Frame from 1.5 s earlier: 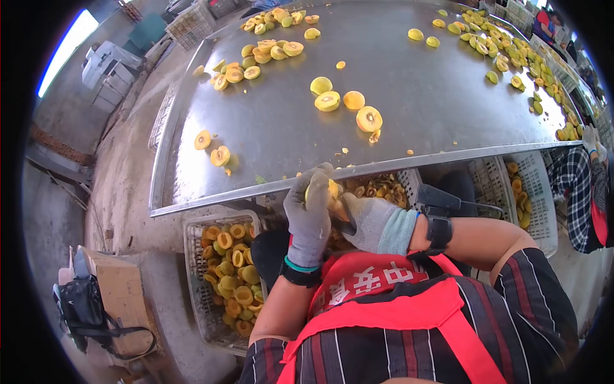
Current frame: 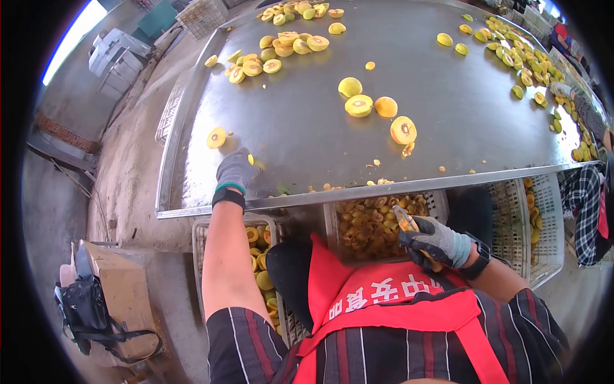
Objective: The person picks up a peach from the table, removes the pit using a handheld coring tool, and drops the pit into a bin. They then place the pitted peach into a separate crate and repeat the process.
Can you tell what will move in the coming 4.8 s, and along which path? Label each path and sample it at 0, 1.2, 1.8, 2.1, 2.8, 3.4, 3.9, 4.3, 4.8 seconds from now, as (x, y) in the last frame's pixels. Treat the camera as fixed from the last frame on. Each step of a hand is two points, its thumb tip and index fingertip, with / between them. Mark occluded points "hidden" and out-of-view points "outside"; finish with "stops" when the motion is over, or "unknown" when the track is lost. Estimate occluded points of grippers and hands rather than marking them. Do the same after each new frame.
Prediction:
coring tool with wooden handle: (411, 228) (378, 230) (373, 238) (375, 243) (373, 260) (386, 260) (404, 234) (414, 221) (388, 224)
yellow peach half: (248, 159) (340, 236) (345, 241) (345, 244) (364, 250) (331, 235) hidden hidden hidden
yellow peach half: (217, 138) (217, 138) (217, 138) (217, 138) (217, 138) (217, 138) (217, 138) (226, 136) (351, 205)
left hand: (258, 169)/(246, 153) (316, 229)/(350, 213) (331, 239)/(345, 213) (349, 252)/(351, 215) (360, 240)/(372, 227) (312, 229)/(337, 208) (212, 194)/(200, 184) (236, 141)/(226, 130) (333, 189)/(352, 175)
right hand: (404, 240)/(405, 242) (378, 248)/(376, 230) (368, 256)/(369, 237) (368, 261)/(370, 256) (374, 284)/(367, 269) (385, 268)/(385, 284) (399, 240)/(407, 245) (411, 230)/(414, 234) (390, 242)/(381, 238)

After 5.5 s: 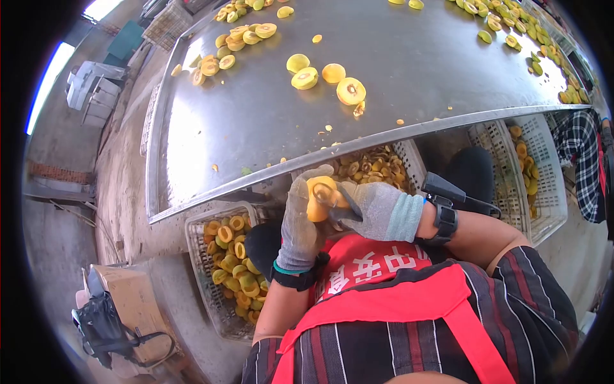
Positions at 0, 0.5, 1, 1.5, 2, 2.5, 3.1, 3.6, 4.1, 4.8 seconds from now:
coring tool with wooden handle: (338, 199) (349, 216) (358, 208) (381, 192) (395, 175) (388, 157) (357, 176) (358, 181) (347, 195) (354, 208)
yellow peach half: (320, 197) (336, 213) (307, 186) hidden hidden hidden hidden hidden hidden hidden
large yellow peach half: (351, 91) (351, 91) (351, 91) (351, 91) (345, 95) (358, 153) (323, 161) (334, 167) (341, 181) (346, 193)
left hand: (292, 180)/(322, 168) (343, 192)/(356, 194) (271, 171)/(312, 154) (242, 190)/(231, 168) (348, 103)/(345, 97) (351, 168)/(349, 134) (308, 165)/(304, 136) (326, 165)/(324, 137) (330, 160)/(343, 153) (354, 180)/(361, 173)
right hand: (336, 217)/(341, 198) (351, 234)/(354, 221) (356, 209)/(366, 233) (376, 197)/(381, 215) (387, 181)/(388, 197) (379, 127)/(364, 155) (351, 194)/(351, 187) (348, 188)/(346, 201) (346, 215)/(348, 201) (352, 224)/(358, 220)

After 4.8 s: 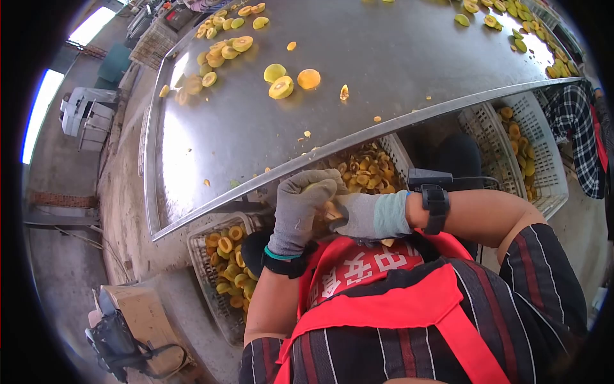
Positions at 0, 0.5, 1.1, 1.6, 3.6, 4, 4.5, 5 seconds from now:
coring tool with wooden handle: (332, 211) (329, 209) (335, 205) (349, 197) (356, 102) (357, 101) (354, 154) (331, 147)
large yellow peach half: (321, 197) (315, 188) (273, 187) hidden hidden hidden hidden hidden
yellow peach half: (281, 87) (281, 87) (281, 87) (281, 87) (330, 109) (330, 104) (296, 158) (307, 168)
left hand: (326, 184)/(334, 176) (304, 181)/(319, 165) (245, 176)/(260, 166) (235, 153)/(223, 130) (289, 166)/(285, 155) (282, 158)/(281, 148) (316, 164)/(290, 129) (269, 165)/(300, 142)
right hand: (331, 227)/(338, 222) (328, 216)/(326, 225) (336, 218)/(331, 198) (346, 196)/(361, 202) (360, 120)/(360, 110) (360, 116)/(360, 104) (332, 137)/(326, 155) (319, 168)/(327, 140)

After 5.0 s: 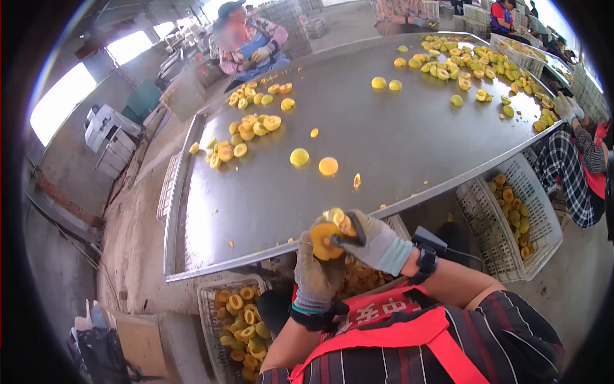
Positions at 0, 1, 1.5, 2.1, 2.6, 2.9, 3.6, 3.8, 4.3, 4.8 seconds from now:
coring tool with wooden handle: (347, 226) (347, 245) (345, 249) (352, 256) (344, 257) (338, 258) (338, 275) (339, 279) (337, 278) (350, 269)
yellow peach half: (325, 241) (316, 251) (303, 257) (291, 259) (313, 258) (323, 257) (326, 258) (330, 262) (329, 250) hidden
left hand: (302, 235)/(325, 220) (289, 246)/(308, 236) (276, 252)/(299, 240) (268, 255)/(291, 244) (290, 251)/(312, 242) (300, 249)/(320, 238) (333, 250)/(338, 244) (333, 257)/(341, 249) (303, 244)/(321, 232) (264, 276)/(251, 260)
right hand: (338, 240)/(345, 220) (346, 256)/(352, 253) (344, 262)/(349, 252) (352, 270)/(360, 258) (344, 270)/(349, 258) (339, 271)/(342, 256) (336, 289)/(338, 283) (333, 292)/(337, 298) (333, 287)/(338, 295) (349, 280)/(358, 273)

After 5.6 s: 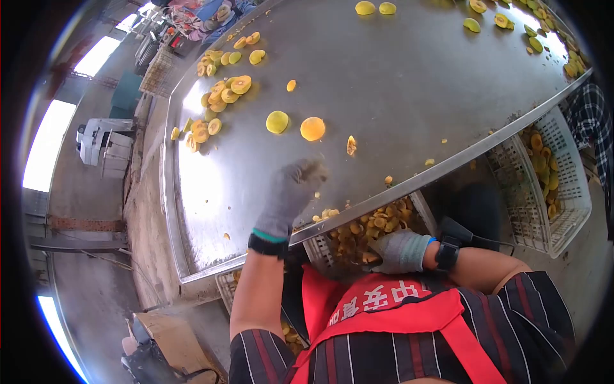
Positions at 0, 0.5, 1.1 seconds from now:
coring tool with wooden handle: (370, 255) (368, 246) (338, 246)
orange peach half: (313, 129) (303, 168) (319, 242)
left hand: (326, 176)/(319, 161) (302, 167)/(310, 154) (287, 251)/(318, 223)
right hand: (371, 269)/(378, 254) (368, 262)/(369, 249) (336, 265)/(331, 244)

